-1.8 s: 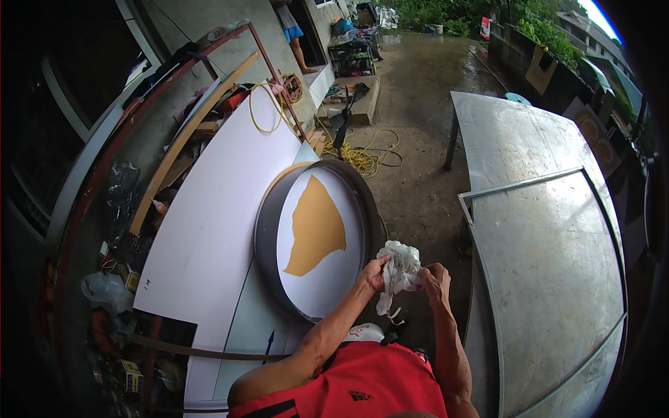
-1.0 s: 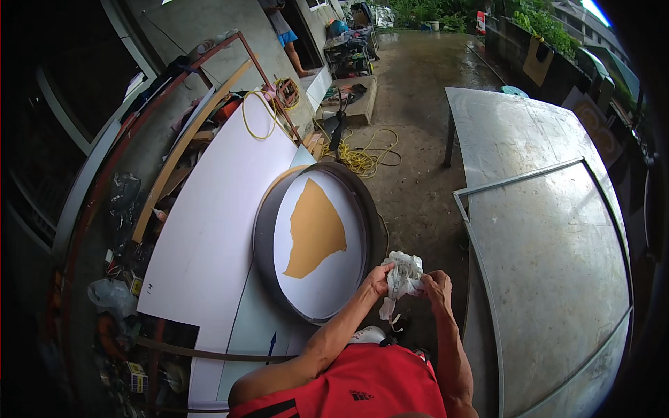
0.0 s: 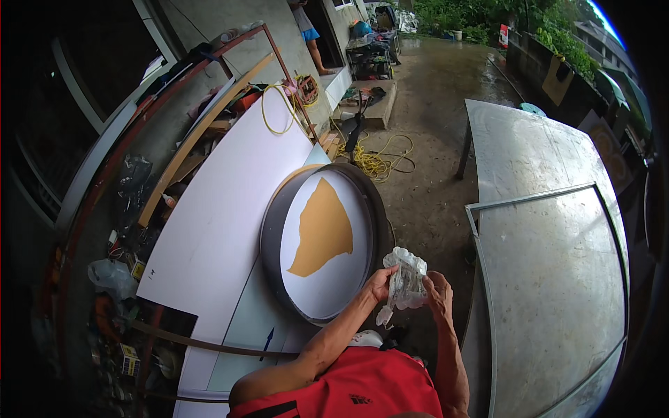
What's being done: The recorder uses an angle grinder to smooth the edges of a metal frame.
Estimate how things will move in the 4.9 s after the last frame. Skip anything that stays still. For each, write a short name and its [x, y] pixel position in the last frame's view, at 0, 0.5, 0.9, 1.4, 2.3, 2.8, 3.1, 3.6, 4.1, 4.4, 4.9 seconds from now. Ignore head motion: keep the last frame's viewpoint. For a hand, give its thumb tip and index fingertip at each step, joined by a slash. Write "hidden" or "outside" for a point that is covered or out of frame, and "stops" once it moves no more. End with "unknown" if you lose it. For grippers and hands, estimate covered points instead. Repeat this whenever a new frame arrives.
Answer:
crumpled white plastic bag: [406, 279] [400, 284] [399, 283] [398, 262] [369, 235] [386, 246] [413, 264] [408, 232] [410, 252] [421, 275] [486, 244]
left hand: [397, 265]/[410, 266] [410, 287]/[410, 282] [408, 280]/[407, 277] [404, 253]/[403, 252] [374, 225]/[376, 223] [387, 232]/[396, 230] [415, 252]/[422, 253] [412, 233]/[408, 229] [413, 248]/[415, 248] [411, 262]/[408, 267] [355, 307]/[349, 313]
right hand: [426, 281]/[430, 275] [419, 310]/[418, 297] [432, 304]/[433, 300] [439, 277]/[441, 270] [459, 319]/[461, 316] [424, 274]/[415, 281] [438, 260]/[422, 263] [403, 238]/[407, 232] [410, 258]/[412, 257] [423, 275]/[422, 276] [493, 250]/[489, 253]

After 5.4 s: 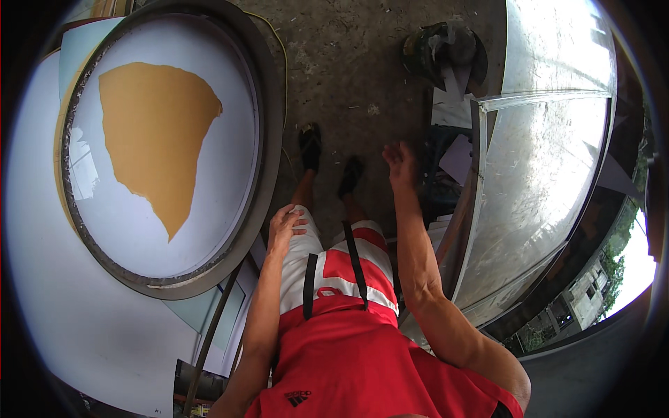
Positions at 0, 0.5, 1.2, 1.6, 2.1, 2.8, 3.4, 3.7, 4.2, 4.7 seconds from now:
crumpled white plastic bag: [455, 44] [455, 44] [467, 56] [517, 115] [464, 198] [455, 170] [444, 164] [444, 164] hidden hidden
left hand: [296, 212]/[293, 206] [328, 162]/[324, 147] [345, 126]/[342, 106] [345, 134]/[342, 118] [346, 141]/[345, 127] [344, 147]/[341, 130] [337, 153]/[333, 150] [330, 176]/[328, 173] [381, 185]/[378, 178] [444, 255]/[452, 246]
right hand: [404, 144]/[402, 142] [439, 75]/[462, 72] [476, 48]/[497, 43] [521, 120]/[523, 115] [468, 203]/[473, 208] [452, 178]/[450, 181] [441, 177]/[442, 181] [397, 153]/[401, 154] [416, 273]/[414, 263] [429, 304]/[428, 298]

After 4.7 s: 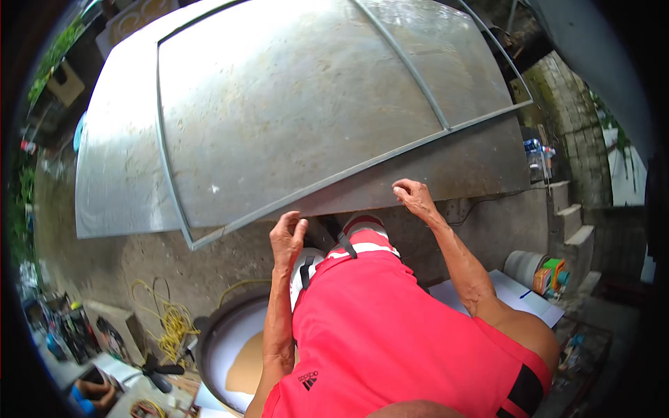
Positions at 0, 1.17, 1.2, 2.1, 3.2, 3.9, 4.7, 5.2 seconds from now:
rectangular metal frame with crossbar: [400, 54] [376, 24] [375, 23] [348, 42] [361, 31] [354, 23] [320, 33] [298, 54]
left hand: [304, 221]/[297, 213] [326, 187]/[326, 181] [322, 187]/[322, 181] [218, 178]/[216, 168] [335, 103]/[317, 103] [340, 90]/[329, 95] [295, 96]/[284, 101] [400, 114]/[393, 110]
right hand: [396, 189]/[395, 187] [424, 112]/[429, 105] [422, 112]/[425, 106] [358, 124]/[362, 118] [516, 141]/[521, 138] [525, 135]/[525, 138] [534, 178]/[535, 179] [483, 218]/[481, 224]

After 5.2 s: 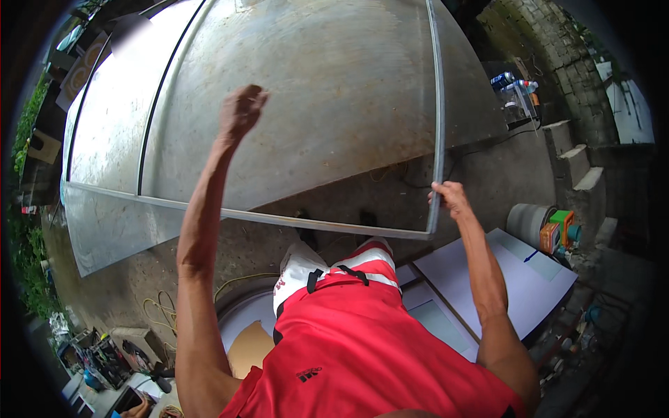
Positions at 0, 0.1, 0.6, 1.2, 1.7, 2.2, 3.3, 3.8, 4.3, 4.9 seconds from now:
rectangular metal frame with crossbar: [162, 79] [159, 87] [144, 128] [125, 159] [134, 133] [170, 102] [237, 35] [200, 77] [202, 45] [208, 35]
left hand: [266, 93]/[262, 91] [334, 109]/[326, 111] [385, 198]/[371, 188] [333, 292]/[326, 291] [319, 311]/[321, 308] [345, 320]/[345, 318] [184, 288]/[194, 290] [193, 286]/[182, 281] [299, 221]/[274, 209] [289, 210]/[278, 200]
right hand: [434, 183]/[434, 190] [416, 193]/[416, 199] [365, 259]/[357, 253] [357, 207]/[354, 205] [388, 71]/[384, 62] [440, 106]/[439, 98] [388, 225]/[398, 222] [291, 294]/[296, 295] [345, 99]/[340, 89] [333, 31]/[318, 25]

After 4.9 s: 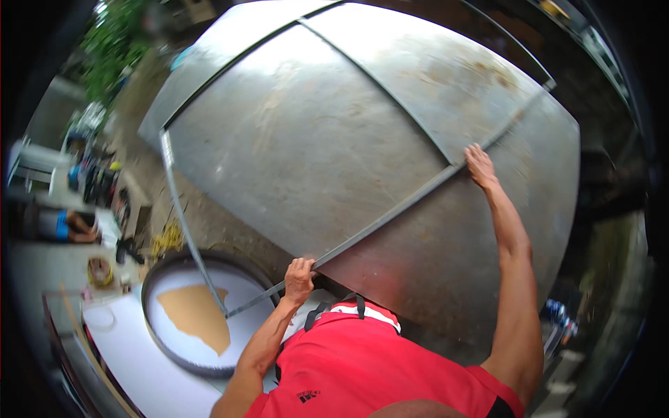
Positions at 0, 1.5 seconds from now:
rectangular metal frame with crossbar: [376, 82] [345, 108]
left hand: [313, 275]/[313, 263] [261, 219]/[239, 218]
right hand: [475, 165]/[468, 149] [383, 243]/[398, 237]

